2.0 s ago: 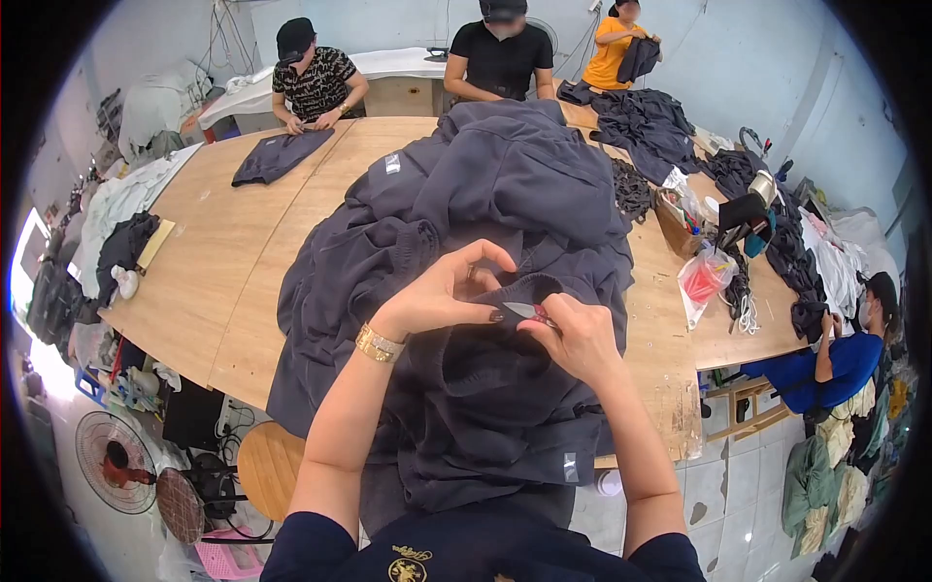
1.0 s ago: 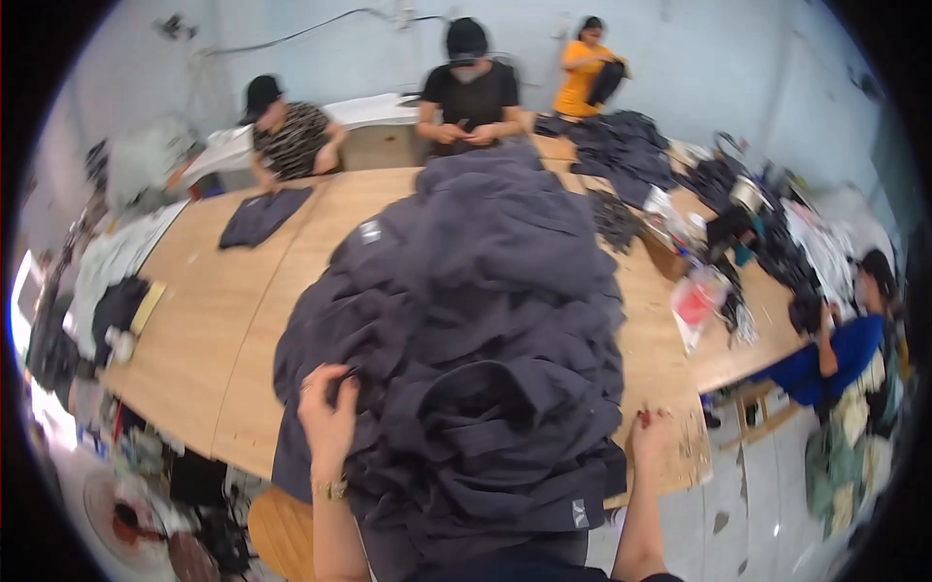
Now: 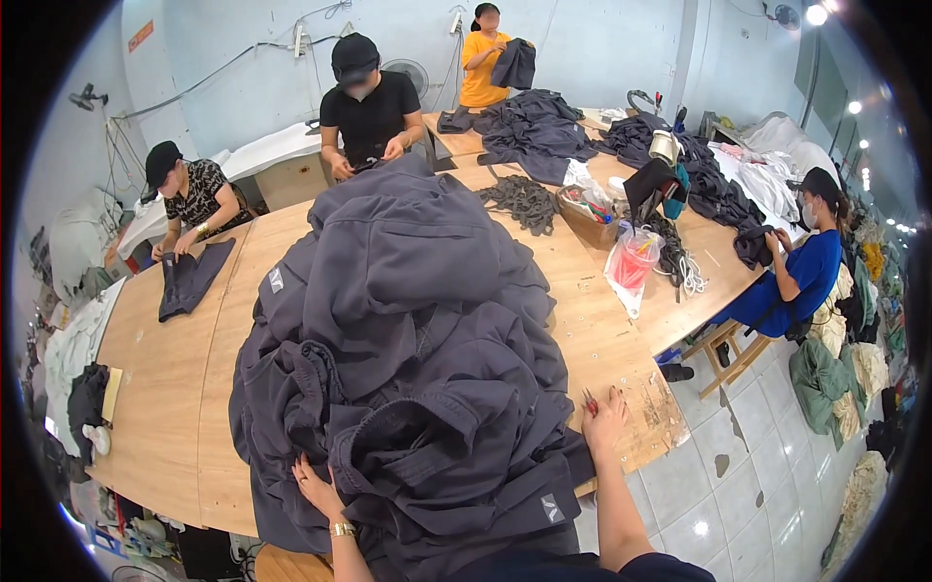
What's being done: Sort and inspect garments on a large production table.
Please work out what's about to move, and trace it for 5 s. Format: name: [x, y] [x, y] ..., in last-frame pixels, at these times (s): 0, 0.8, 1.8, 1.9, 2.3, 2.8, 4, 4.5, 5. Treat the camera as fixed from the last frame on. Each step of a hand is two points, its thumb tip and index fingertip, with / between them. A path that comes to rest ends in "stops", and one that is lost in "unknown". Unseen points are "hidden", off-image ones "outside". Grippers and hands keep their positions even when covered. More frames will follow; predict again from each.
red-handled thread snips: [590, 403] [610, 396] [555, 322] [553, 341] [556, 352] [544, 345] [480, 356] [522, 100] [649, 177]
dark grey shorts: [430, 458] [430, 458] [402, 452] [418, 448] [428, 458] [435, 456] [422, 457] [371, 366] [339, 265]
left hand: [326, 468]/[300, 455] [321, 462]/[306, 454] [250, 400]/[244, 368] [264, 415]/[254, 384] [355, 456]/[312, 421] [355, 439]/[306, 407] [324, 422]/[294, 384] [179, 254]/[193, 254] [192, 396]/[198, 369]
right hand: [590, 408]/[597, 404] [590, 395]/[594, 395] [520, 334]/[538, 344] [518, 345]/[529, 353] [520, 353]/[529, 353] [508, 348]/[524, 356] [459, 355]/[483, 348] [474, 126]/[508, 143] [584, 189]/[591, 195]

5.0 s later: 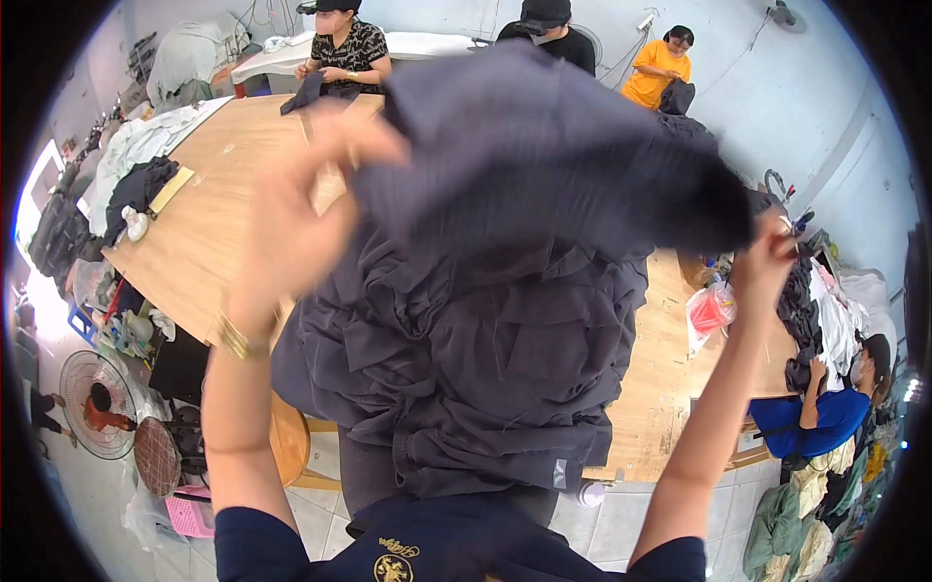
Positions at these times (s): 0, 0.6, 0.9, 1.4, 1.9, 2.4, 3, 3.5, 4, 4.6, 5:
red-handled thread snips: [786, 242] [627, 370] [653, 388] [628, 370] [637, 395] [589, 401] [530, 382] [576, 391] [562, 411] [575, 392] [605, 391]
dark grey shorts: [539, 160] [512, 278] [511, 290] [446, 337] [342, 110] [373, 128] stops
dark grey shorts: [382, 284] [382, 284] [382, 284] [382, 284] [382, 284] [374, 259] [431, 370] [468, 407] [485, 429] [495, 425] [482, 419]
left hand: [360, 181]/[392, 158] [397, 365]/[402, 354] [433, 396]/[436, 371] [421, 316]/[425, 315] [320, 68]/[301, 58] [440, 303]/[424, 273] [436, 400]/[455, 355] [420, 367]/[423, 324] [518, 397]/[524, 366] [512, 395]/[505, 381] [500, 382]/[491, 357]
right hand: [741, 222]/[743, 229] [613, 371]/[625, 382] [611, 378]/[632, 394] [582, 363]/[579, 372] [599, 384]/[601, 395] [559, 390]/[570, 411] [484, 383]/[511, 393] [542, 399]/[567, 411] [535, 412]/[549, 416] [542, 385]/[555, 401] [556, 384]/[578, 403]

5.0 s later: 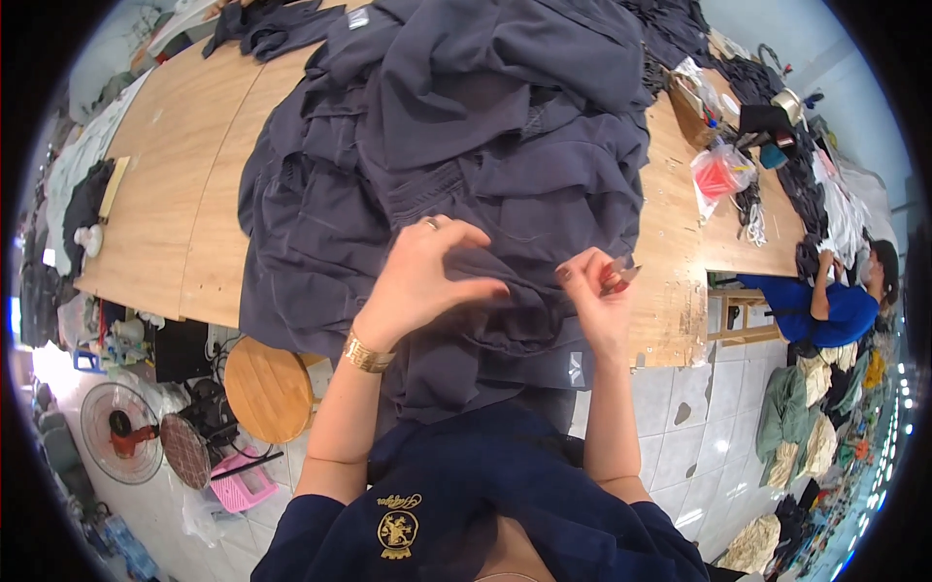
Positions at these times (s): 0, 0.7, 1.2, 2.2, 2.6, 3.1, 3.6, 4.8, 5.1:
red-handled thread snips: [619, 275] [598, 260] [610, 257] [601, 270] [590, 244] [605, 272] [600, 242] [553, 250] [551, 250]
dark grey shorts: [473, 327] [463, 314] [465, 306] [483, 292] [485, 277] [485, 283] stops
left hand: [487, 276]/[471, 247] [399, 228]/[388, 235] [487, 385]/[478, 404] [494, 230]/[506, 234] [494, 223]/[519, 222] [493, 216]/[518, 224] [488, 216]/[525, 223] [496, 217]/[521, 224] [498, 218]/[521, 225]
right hand: [557, 270]/[588, 291] [544, 265]/[571, 286] [558, 252]/[574, 277] [544, 266]/[571, 293] [542, 240]/[562, 260] [541, 272]/[582, 293] [545, 248]/[578, 276] [537, 258]/[568, 267] [540, 260]/[569, 267]

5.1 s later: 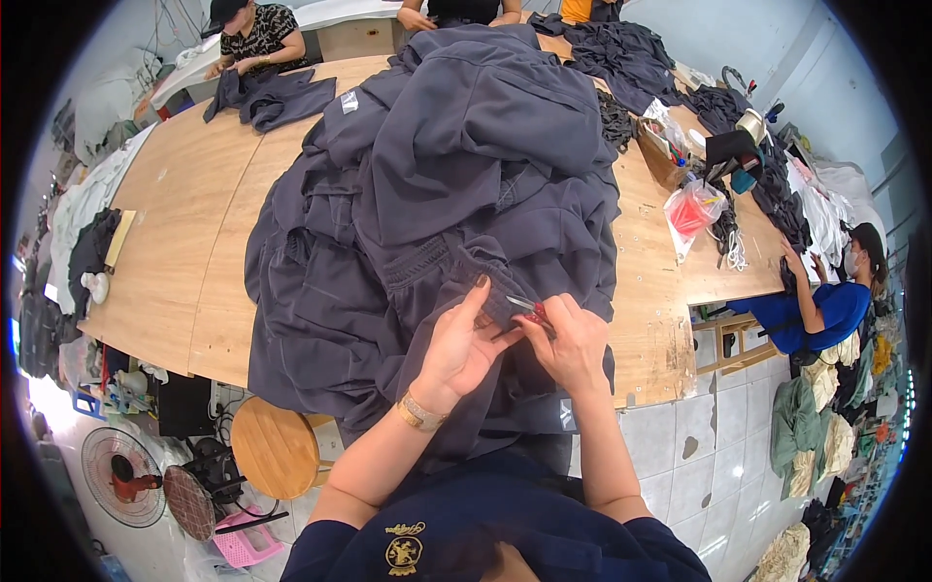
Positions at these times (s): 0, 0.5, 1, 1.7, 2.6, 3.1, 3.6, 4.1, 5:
red-handled thread snips: [530, 307] [531, 307] [533, 307] hidden [539, 305] [543, 303] [551, 301] [543, 304] [568, 301]
left hand: [480, 283]/[501, 288] [480, 283]/[501, 288] [484, 283]/[503, 293] [494, 289]/[513, 296] [497, 291]/[514, 300] [501, 292]/[517, 306] [496, 300]/[513, 304] [497, 303]/[512, 303] [500, 305]/[516, 319]

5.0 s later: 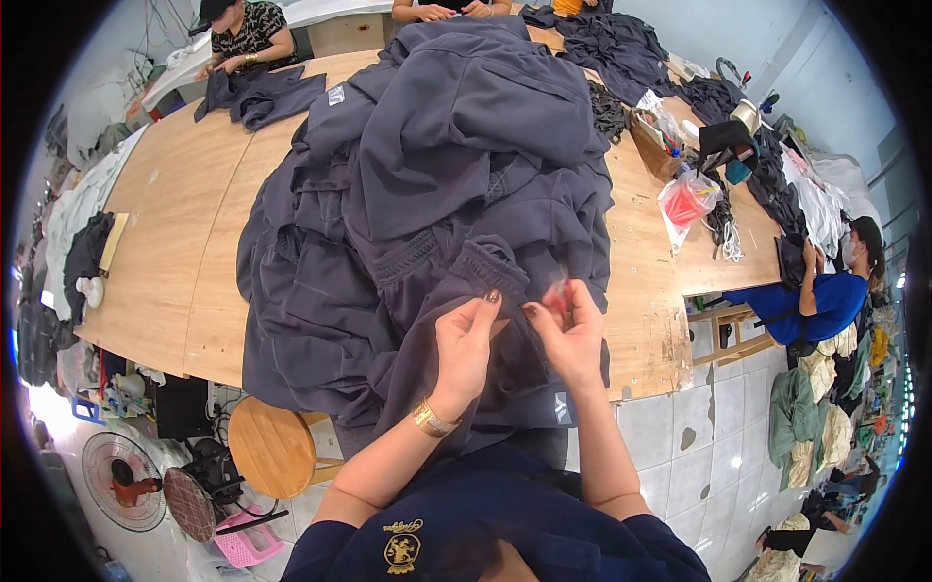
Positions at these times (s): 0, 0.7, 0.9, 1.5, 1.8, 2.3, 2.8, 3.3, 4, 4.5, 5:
red-handled thread snips: [561, 294] [533, 299] [531, 297] [529, 297] [531, 297] [588, 272] [519, 302] [550, 307] [588, 336] [564, 317] [599, 314]
dark grey shorts: [469, 342] [467, 342] [466, 341] [465, 342] [464, 342] [469, 361] [432, 373] [434, 380] [441, 375] stops
left hand: [491, 298]/[508, 312] [480, 289]/[502, 292] [484, 288]/[503, 293] [482, 289]/[503, 293] [486, 289]/[503, 296] [527, 374]/[482, 383] [365, 342]/[367, 317] [348, 326]/[376, 321] [500, 381]/[513, 365] [494, 352]/[485, 338] [489, 333]/[478, 320]
right hand: [534, 300]/[544, 302] [522, 308]/[544, 311] [519, 306]/[543, 310] [518, 306]/[542, 310] [519, 303]/[544, 307] [558, 281]/[570, 291] [492, 330]/[505, 312] [520, 329]/[532, 320] [541, 361]/[564, 353] [520, 334]/[544, 329] [560, 321]/[575, 328]

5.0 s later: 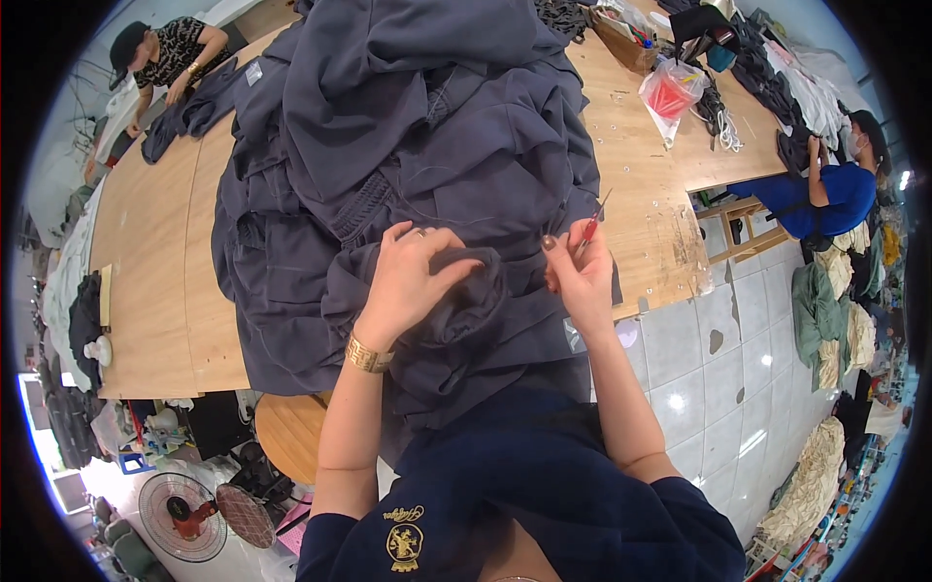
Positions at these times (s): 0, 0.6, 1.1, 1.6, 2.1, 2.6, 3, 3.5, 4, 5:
red-handled thread snips: [593, 224] [538, 237] [530, 220] [517, 230] [519, 236] [498, 273] [491, 281] [492, 281] [488, 281] [505, 273]
left hand: [472, 268]/[457, 256] [454, 285]/[436, 288] [491, 314]/[468, 289] [440, 288]/[434, 256] [448, 290]/[439, 264] [452, 277]/[445, 265] [453, 279]/[447, 264] [453, 278]/[447, 263] [453, 278]/[447, 263] [462, 283]/[464, 264]
right hand: [548, 240]/[568, 245] [485, 268]/[515, 257] [476, 251]/[502, 224] [466, 262]/[491, 256] [473, 258]/[498, 249] [481, 292]/[518, 288] [473, 298]/[515, 294] [475, 300]/[515, 296] [473, 299]/[513, 295] [495, 270]/[495, 257]

